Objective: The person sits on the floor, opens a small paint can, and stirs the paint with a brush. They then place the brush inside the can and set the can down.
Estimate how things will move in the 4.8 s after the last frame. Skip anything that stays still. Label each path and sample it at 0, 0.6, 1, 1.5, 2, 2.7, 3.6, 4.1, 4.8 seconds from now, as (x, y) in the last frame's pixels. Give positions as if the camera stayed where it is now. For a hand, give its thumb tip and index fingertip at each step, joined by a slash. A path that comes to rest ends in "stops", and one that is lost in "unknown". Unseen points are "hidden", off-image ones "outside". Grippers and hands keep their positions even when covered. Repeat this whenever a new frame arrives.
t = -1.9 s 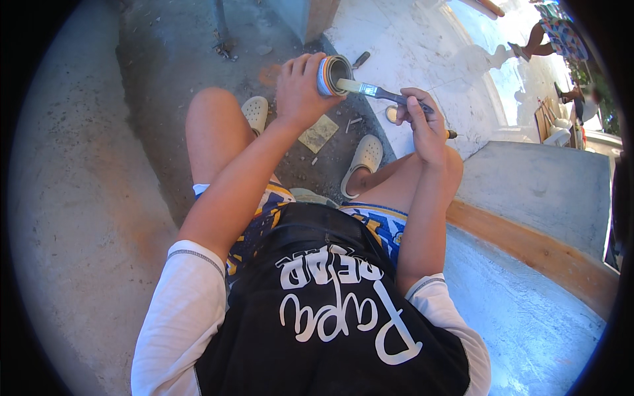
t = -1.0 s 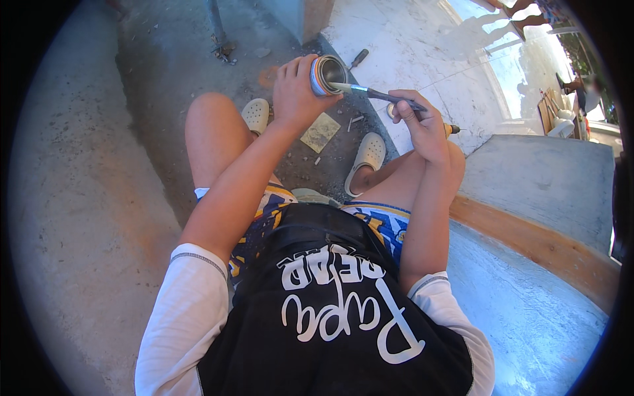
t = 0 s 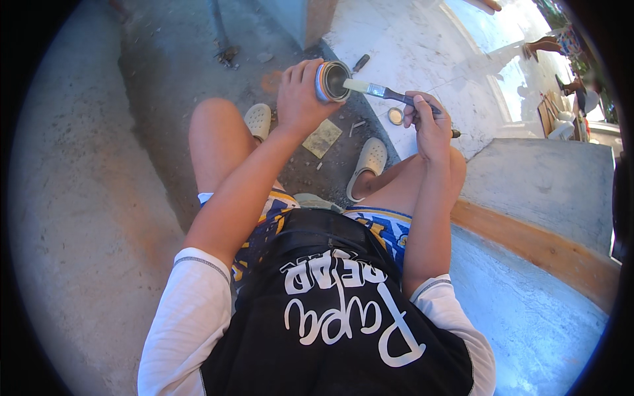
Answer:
small metal paint can: (332, 81) (333, 84) (334, 84) (331, 82) (331, 84) (334, 88) (338, 91) (340, 91) (345, 99)
paintbrush with dark handle: (389, 94) (381, 98) (388, 94) (380, 100) (379, 101) (366, 105) (375, 99) (384, 98) (384, 97)
left hand: (341, 100)/(322, 60) (342, 101)/(323, 63) (341, 101)/(323, 64) (339, 101)/(319, 63) (338, 103)/(320, 65) (339, 108)/(326, 69) (344, 112)/(330, 71) (343, 109)/(333, 69) (346, 119)/(342, 77)
right hand: (414, 96)/(403, 95) (408, 97)/(398, 96) (417, 95)/(404, 93) (405, 103)/(394, 103) (401, 104)/(390, 99) (376, 113)/(368, 103) (394, 96)/(386, 97) (411, 94)/(401, 97) (411, 92)/(400, 94)

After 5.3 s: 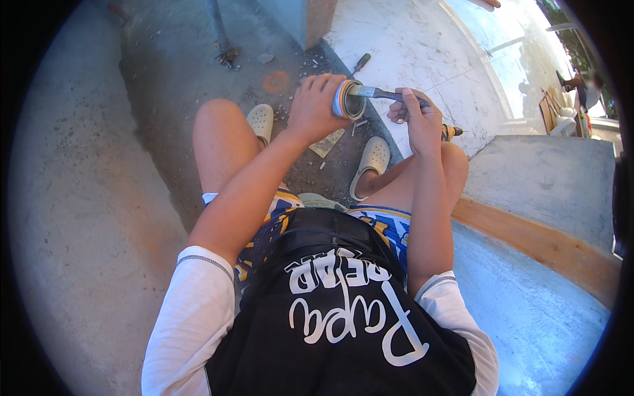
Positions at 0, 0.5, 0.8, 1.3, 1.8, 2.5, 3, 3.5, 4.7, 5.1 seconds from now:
small metal paint can: (347, 100) (346, 99) (345, 98) (340, 92) (340, 87) (337, 87) (337, 87) (340, 88) (343, 90) (344, 86)
paintbrush with dark handle: (382, 94) (382, 93) (388, 90) (393, 88) (388, 90) (394, 88) (397, 86) (399, 84) (392, 86) (391, 86)
left hand: (348, 119)/(344, 78) (346, 119)/(342, 78) (345, 117)/(341, 76) (345, 113)/(334, 71) (347, 108)/(332, 68) (344, 107)/(330, 70) (345, 109)/(328, 68) (346, 109)/(330, 70) (352, 112)/(333, 71) (356, 109)/(334, 63)
right hand: (410, 90)/(398, 91) (407, 89)/(393, 90) (412, 88)/(398, 90) (422, 89)/(408, 88) (409, 90)/(401, 88) (419, 89)/(409, 87) (421, 89)/(412, 86) (426, 88)/(414, 83) (382, 102)/(385, 95) (382, 99)/(383, 96)

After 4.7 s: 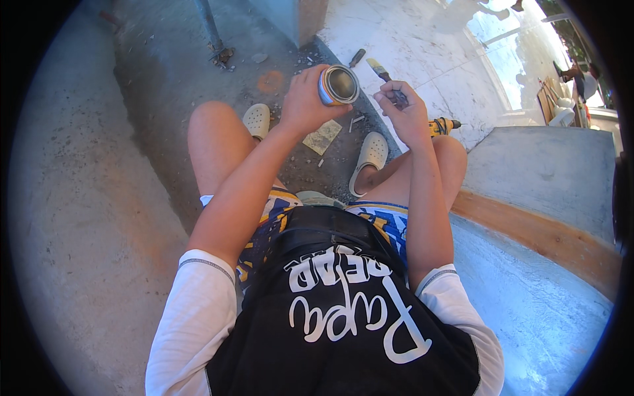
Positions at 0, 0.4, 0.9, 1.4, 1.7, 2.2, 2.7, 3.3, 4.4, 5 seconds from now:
small metal paint can: (338, 86) (338, 82) (339, 84) (334, 85) (330, 83) (331, 82) (330, 80) (327, 84) (333, 99) (332, 98)
paintbrush with dark handle: (387, 80) (386, 80) (395, 84) (382, 83) (387, 86) (371, 88) (373, 86) (360, 95) (362, 100) (363, 99)
left hand: (348, 108)/(327, 68) (351, 105)/(327, 60) (354, 108)/(329, 62) (346, 105)/(322, 67) (341, 103)/(317, 67) (342, 101)/(319, 65) (341, 99)/(318, 63) (335, 104)/(315, 67) (332, 117)/(333, 77) (331, 116)/(332, 75)
right hand: (377, 97)/(380, 90) (378, 94)/(378, 90) (415, 79)/(406, 76) (412, 79)/(395, 80) (411, 79)/(397, 82) (397, 87)/(387, 86) (394, 93)/(387, 85) (377, 100)/(367, 93) (378, 94)/(365, 95) (381, 93)/(367, 94)

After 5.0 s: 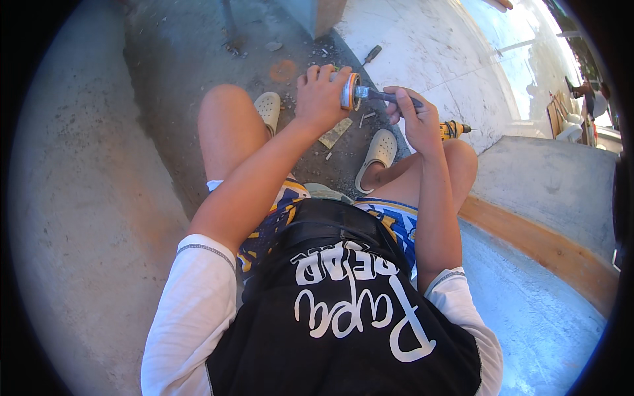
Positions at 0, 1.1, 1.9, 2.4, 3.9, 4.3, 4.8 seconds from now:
small metal paint can: (348, 92) (353, 74) (352, 77) (356, 86) stops
paintbrush with dark handle: (380, 96) (400, 84) (413, 87) (389, 90) (379, 100) (376, 94) (377, 90)
left hand: (344, 109)/(349, 68) (363, 98)/(343, 54) (369, 102)/(343, 53) (367, 111)/(349, 66) (362, 109)/(350, 65) stops
right hand: (398, 92)/(384, 91) (428, 86)/(412, 83) (448, 91)/(430, 82) (407, 92)/(401, 85) (371, 108)/(373, 97) (373, 103)/(375, 93) (374, 103)/(378, 90)

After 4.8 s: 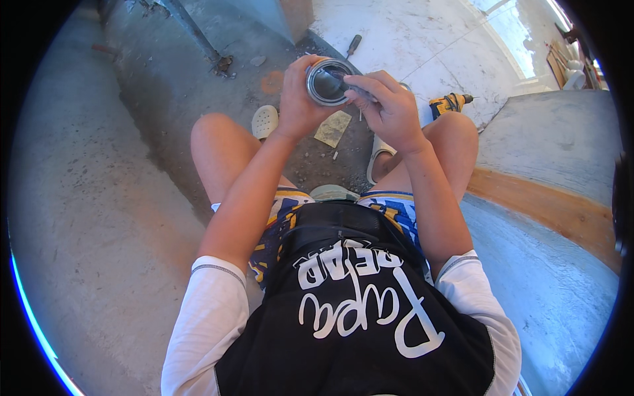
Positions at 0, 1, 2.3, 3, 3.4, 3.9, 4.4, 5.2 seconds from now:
small metal paint can: (329, 82) (329, 81) (325, 88) (311, 92) stops
paintbrush with dark handle: (347, 83) (346, 92) (347, 80) (323, 73) (321, 78) (324, 75) stops
left hand: (347, 101)/(321, 61) (345, 101)/(319, 61) (340, 105)/(312, 70) (332, 108)/(301, 82) stops
right hand: (348, 97)/(348, 83) (341, 105)/(342, 93) (359, 72)/(362, 75) (350, 84)/(355, 77) (342, 85)/(351, 89) (340, 95)/(347, 99) (339, 92)/(349, 97) (346, 95)/(347, 96)

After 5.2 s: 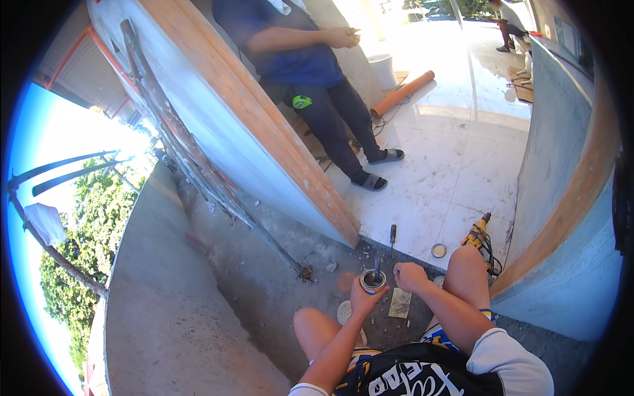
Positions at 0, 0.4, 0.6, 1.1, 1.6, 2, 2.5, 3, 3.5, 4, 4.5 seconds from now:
small metal paint can: (372, 282) (373, 281) (372, 282) (371, 281) (385, 279) (384, 277) (375, 275) (379, 279) (380, 265) (389, 262) (389, 269)
paintbrush with dark handle: (377, 268) (377, 267) (377, 267) (375, 267) (391, 264) (390, 262) (371, 261) (376, 263) (374, 249) (386, 239) (390, 246)
round paint can lid: (439, 250) (439, 250) (439, 250) (439, 250) (439, 250) (439, 250) (439, 250) (441, 256) (388, 219) (378, 264) (382, 269)
left hand: (388, 288)/(365, 277) (388, 288)/(364, 276) (388, 287)/(365, 276) (387, 287)/(364, 274) (393, 291)/(375, 272) (394, 286)/(370, 270) (389, 279)/(364, 273) (393, 283)/(367, 276) (394, 272)/(369, 264) (399, 274)/(377, 257) (397, 281)/(377, 262)
right hand: (394, 275)/(396, 275) (391, 273)/(401, 274) (392, 275)/(398, 274) (380, 277)/(392, 264) (379, 298)/(390, 270) (387, 295)/(396, 267) (440, 263)/(445, 243) (447, 264)/(439, 247) (388, 229)/(390, 210) (393, 273)/(391, 249) (391, 279)/(391, 258)

